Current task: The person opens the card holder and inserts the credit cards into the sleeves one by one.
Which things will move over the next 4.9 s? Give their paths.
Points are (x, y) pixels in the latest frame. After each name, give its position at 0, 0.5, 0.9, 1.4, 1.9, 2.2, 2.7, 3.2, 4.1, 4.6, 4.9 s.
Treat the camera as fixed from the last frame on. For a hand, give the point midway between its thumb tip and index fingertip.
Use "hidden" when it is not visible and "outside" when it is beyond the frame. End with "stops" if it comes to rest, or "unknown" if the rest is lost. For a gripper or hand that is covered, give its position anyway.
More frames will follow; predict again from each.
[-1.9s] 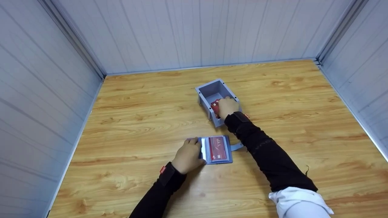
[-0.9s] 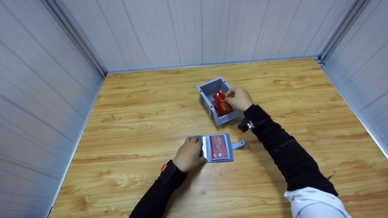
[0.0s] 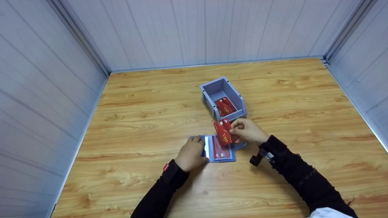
red VIP card: (224, 132) (228, 137) (229, 137) (230, 137) (230, 137) (231, 137) (231, 137) (232, 136) (226, 140) (221, 143) (219, 144)
left hand: (203, 149) (203, 149) (203, 149) (215, 144) (220, 147) (224, 147) (224, 147) (217, 139) (197, 136) stops
right hand: (228, 130) (232, 135) (234, 136) (234, 136) (233, 136) (234, 137) (235, 135) (235, 135) (230, 138) (224, 138) (223, 139)

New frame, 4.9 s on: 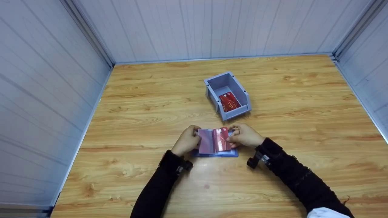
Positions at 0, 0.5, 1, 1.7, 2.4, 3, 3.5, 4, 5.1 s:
red VIP card: (222, 139) (220, 140) (217, 140) (212, 140) (209, 141) (207, 141) (211, 141) stops
left hand: (199, 132) (199, 133) (199, 133) (199, 132) (199, 132) (201, 133) (201, 135) (208, 142) (208, 143)
right hand: (226, 134) (223, 136) (221, 137) (217, 136) (214, 138) (218, 134) (229, 137) (229, 136) (227, 94)

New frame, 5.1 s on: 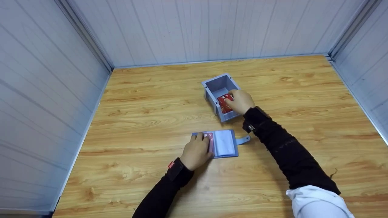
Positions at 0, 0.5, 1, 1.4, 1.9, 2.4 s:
right hand: (225, 96) (225, 104) (223, 104) (224, 102) (225, 102) (228, 102)

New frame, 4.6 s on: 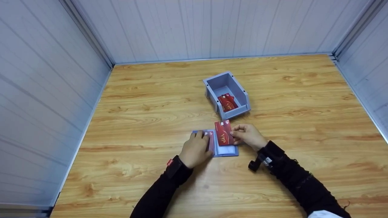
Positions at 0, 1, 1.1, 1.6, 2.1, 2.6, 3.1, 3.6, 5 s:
red VIP card: (224, 133) (223, 133) (223, 133) (218, 131) (208, 134) (210, 140) (212, 142) (220, 142) (224, 142)
left hand: (208, 143) (215, 132) (214, 132) (209, 130) (199, 126) (202, 133) (204, 135) (210, 134) (211, 133)
right hand: (228, 132) (227, 133) (227, 133) (228, 135) (233, 139) stops

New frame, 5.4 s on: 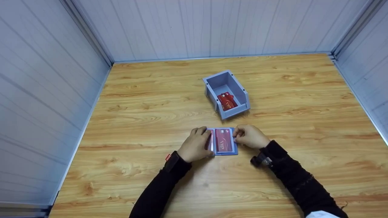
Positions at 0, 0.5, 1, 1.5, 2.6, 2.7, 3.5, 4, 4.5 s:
right hand: (234, 138) (231, 134) (231, 115) (227, 92) (225, 102) (225, 102) (224, 100) (228, 98) (231, 92)

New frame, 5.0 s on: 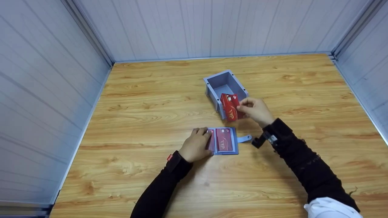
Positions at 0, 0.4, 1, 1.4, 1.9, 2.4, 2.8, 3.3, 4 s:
red VIP card: (224, 140) (224, 140) (224, 140) (224, 140) (224, 140) (225, 136) (225, 134) (226, 136) (214, 137)
red VIP card: (232, 108) (231, 128) (235, 130) stops
left hand: (209, 141) (210, 141) (210, 140) (211, 139) (222, 138) (226, 141) (230, 143) (227, 140) (212, 133)
right hand: (236, 107) (235, 126) (238, 129) stops

